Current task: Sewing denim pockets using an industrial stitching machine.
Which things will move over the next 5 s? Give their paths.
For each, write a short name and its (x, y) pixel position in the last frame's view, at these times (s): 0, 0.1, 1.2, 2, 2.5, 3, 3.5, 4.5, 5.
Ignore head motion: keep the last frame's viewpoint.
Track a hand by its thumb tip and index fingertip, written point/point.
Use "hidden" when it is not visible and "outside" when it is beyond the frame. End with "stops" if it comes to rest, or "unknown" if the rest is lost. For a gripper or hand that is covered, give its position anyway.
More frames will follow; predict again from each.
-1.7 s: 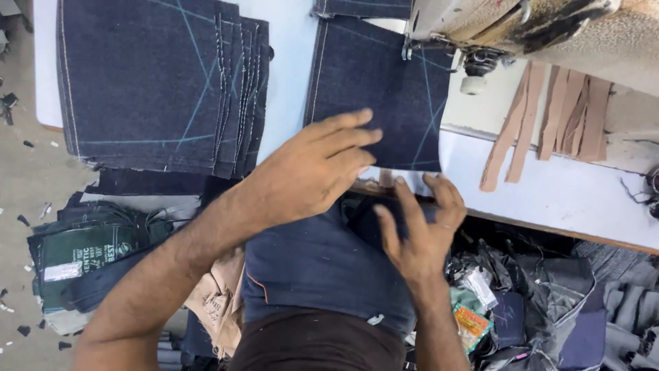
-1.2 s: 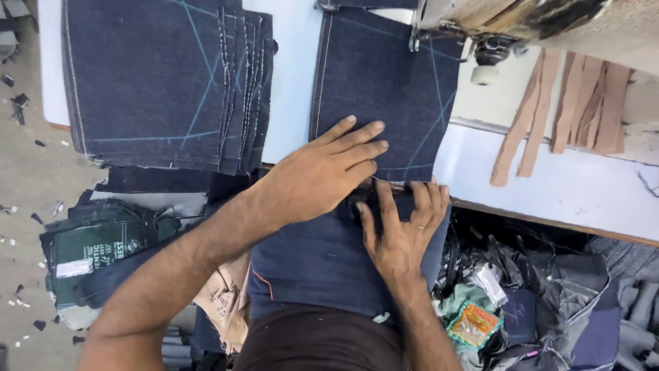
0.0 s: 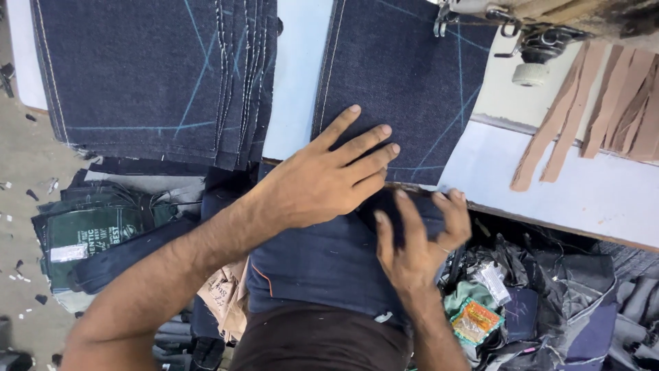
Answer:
denim pocket piece with blue chalk lines: (402, 88) (401, 88) (396, 28) outside outside outside outside outside outside
left hand: (369, 185)/(375, 171) (370, 186)/(375, 172) (376, 142)/(396, 123) (415, 42)/(429, 20) (419, 15)/outside (426, 10)/outside (426, 1)/outside (523, 112)/(547, 92) (566, 63)/(582, 49)
right hand: (382, 211)/(401, 194) (393, 213)/(421, 198) (390, 168)/(413, 131) (422, 70)/(448, 52) (438, 67)/(464, 47) (626, 85)/(624, 86) (602, 39)/outside (616, 39)/outside (620, 57)/(621, 61)

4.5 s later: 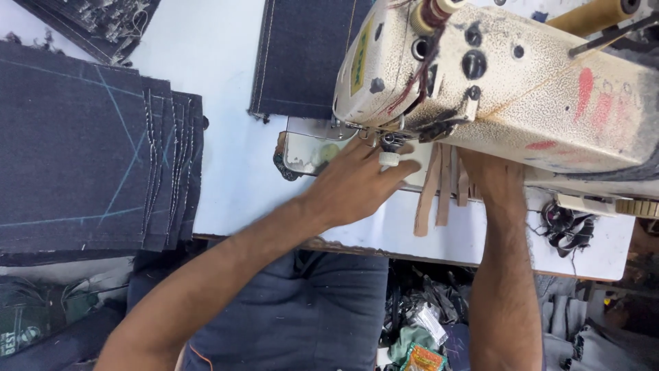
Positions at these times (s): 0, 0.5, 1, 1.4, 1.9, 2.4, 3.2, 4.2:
tan fabric strip: hidden hidden hidden hidden (471, 162) (450, 163) (431, 320) (328, 209)
left hand: (402, 183)/(414, 168) (424, 146)/(430, 137) (418, 147)/(430, 135) (417, 146)/(419, 142) (423, 148)/(433, 139) (420, 149)/(455, 134) (418, 147)/(443, 131) (312, 213)/(328, 192)
right hand: (453, 127)/(473, 98) (460, 138)/(462, 139) (462, 135)/(468, 136) (491, 166)/(486, 173) (495, 172)/(499, 171) (453, 144)/(455, 153) (428, 356)/(433, 352) (341, 206)/(349, 181)

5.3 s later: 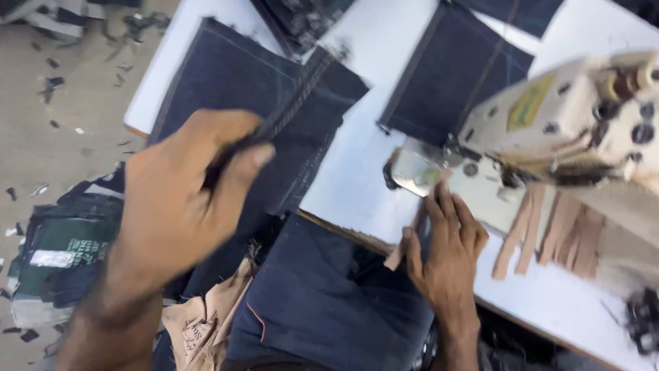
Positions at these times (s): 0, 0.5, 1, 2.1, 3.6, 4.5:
denim pocket piece with blue chalk lines: (283, 139) (375, 214) (380, 244) (388, 246) (390, 226) (394, 204)
tan fabric strip: (417, 222) (439, 176) (437, 180) hidden hidden hidden
left hand: (263, 147)/(250, 124) (385, 179)/(399, 142) (413, 194)/(420, 182) (426, 179)/(433, 173) (420, 210)/(433, 178) (428, 187)/(437, 162)
right hand: (408, 228)/(430, 196) (402, 241)/(433, 204) (404, 249)/(428, 210) (424, 256)/(427, 235) (422, 219)/(438, 192) (429, 197)/(447, 169)

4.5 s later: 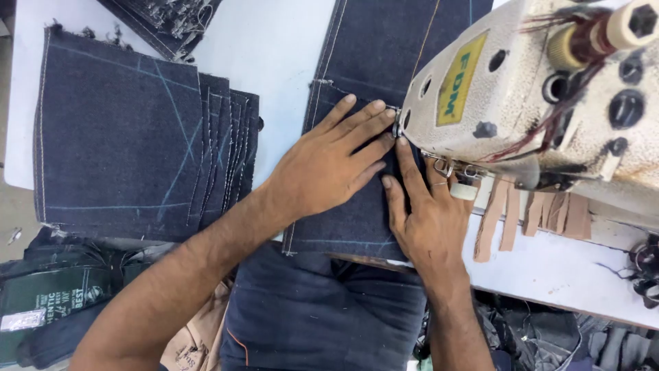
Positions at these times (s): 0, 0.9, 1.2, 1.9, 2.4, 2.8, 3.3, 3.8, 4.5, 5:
denim pocket piece with blue chalk lines: (366, 180) (361, 174) (360, 176) (361, 175) (361, 178) (362, 177) (363, 178) (358, 167) (366, 117) (374, 72)
left hand: (383, 168)/(390, 136) (333, 246)/(342, 232) (343, 236)/(345, 225) (341, 249)/(349, 237) (338, 250)/(348, 242) (341, 253)/(353, 236) (341, 254)/(355, 237) (338, 249)/(356, 235) (352, 199)/(368, 188) (376, 148)/(383, 133)
right hand: (388, 179)/(401, 143) (392, 253)/(393, 235) (404, 248)/(418, 240) (353, 265)/(361, 252) (354, 265)/(361, 254) (355, 269)/(362, 256) (361, 273)/(375, 258) (357, 273)/(370, 242) (367, 230)/(386, 194) (386, 177)/(402, 155)

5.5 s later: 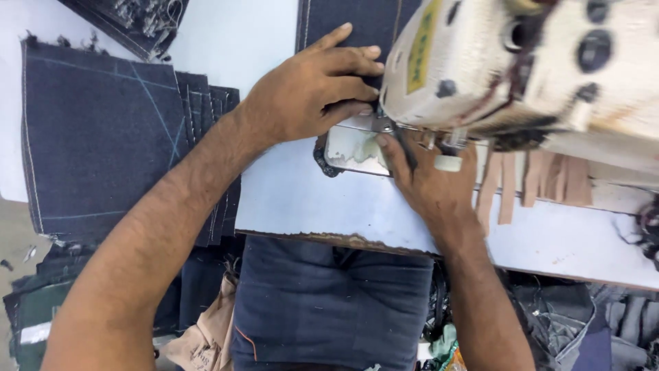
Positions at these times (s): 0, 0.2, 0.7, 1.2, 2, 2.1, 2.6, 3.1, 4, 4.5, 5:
denim pocket piece with blue chalk lines: (355, 26) (366, 16) (354, 34) stops
denim pocket piece with blue chalk lines: (103, 142) (103, 142) (103, 142) (103, 142) (103, 142) (103, 142) (103, 142) (103, 142) (143, 153) (136, 149) (158, 153)
tan fabric strip: hidden hidden hidden hidden (522, 253) (502, 306) (370, 222) (370, 207) (370, 202) (370, 200) (364, 194)
left hand: (363, 111)/(370, 96) (363, 110)/(370, 92) (384, 233)/(396, 224) (403, 223)/(421, 214) (481, 154)/(510, 139) (482, 153)/(516, 139) (352, 214)/(368, 188) (360, 202)/(370, 182) (76, 140)/(24, 127) (71, 137)/(25, 114) (89, 136)/(43, 99)
right hand: (385, 148)/(399, 128) (396, 148)/(412, 124) (519, 120)/(548, 83) (528, 115)/(559, 72) (568, 286)/(559, 280) (532, 334)/(520, 342) (390, 176)/(387, 162) (383, 206)/(382, 194) (361, 210)/(379, 170) (360, 211)/(375, 171) (355, 207)/(366, 167)

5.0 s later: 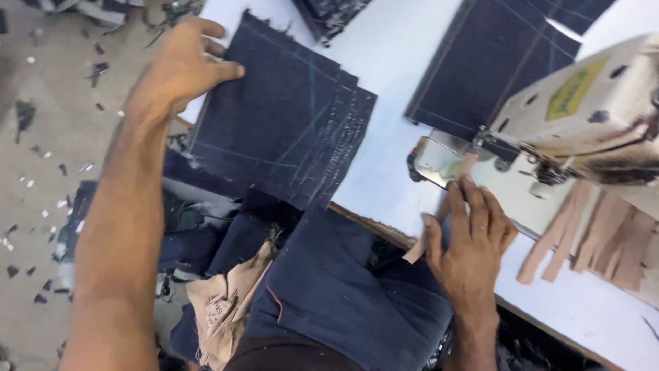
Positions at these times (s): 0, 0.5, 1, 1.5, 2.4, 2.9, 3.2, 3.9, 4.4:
denim pocket piece with blue chalk lines: (266, 111) (263, 102) (259, 103) (408, 220) (409, 231) (430, 255) (415, 244) (416, 243) (417, 236)
tan fabric strip: (441, 209) (445, 210) (447, 210) (471, 155) (458, 177) (468, 174) hidden hidden hidden
left hand: (237, 73)/(218, 32) (239, 66)/(216, 18) (243, 66)/(216, 38) (384, 155)/(380, 106) (442, 188)/(458, 173) (470, 206)/(470, 199) (463, 180)/(467, 172) (458, 168)/(462, 161) (456, 171)/(463, 164)
right hand: (427, 217)/(452, 187) (434, 216)/(461, 188) (433, 218)/(460, 189) (432, 222)/(455, 196) (416, 244)/(441, 218) (427, 225)/(437, 201) (433, 231)/(445, 212) (406, 249)/(443, 218) (403, 251)/(442, 216)

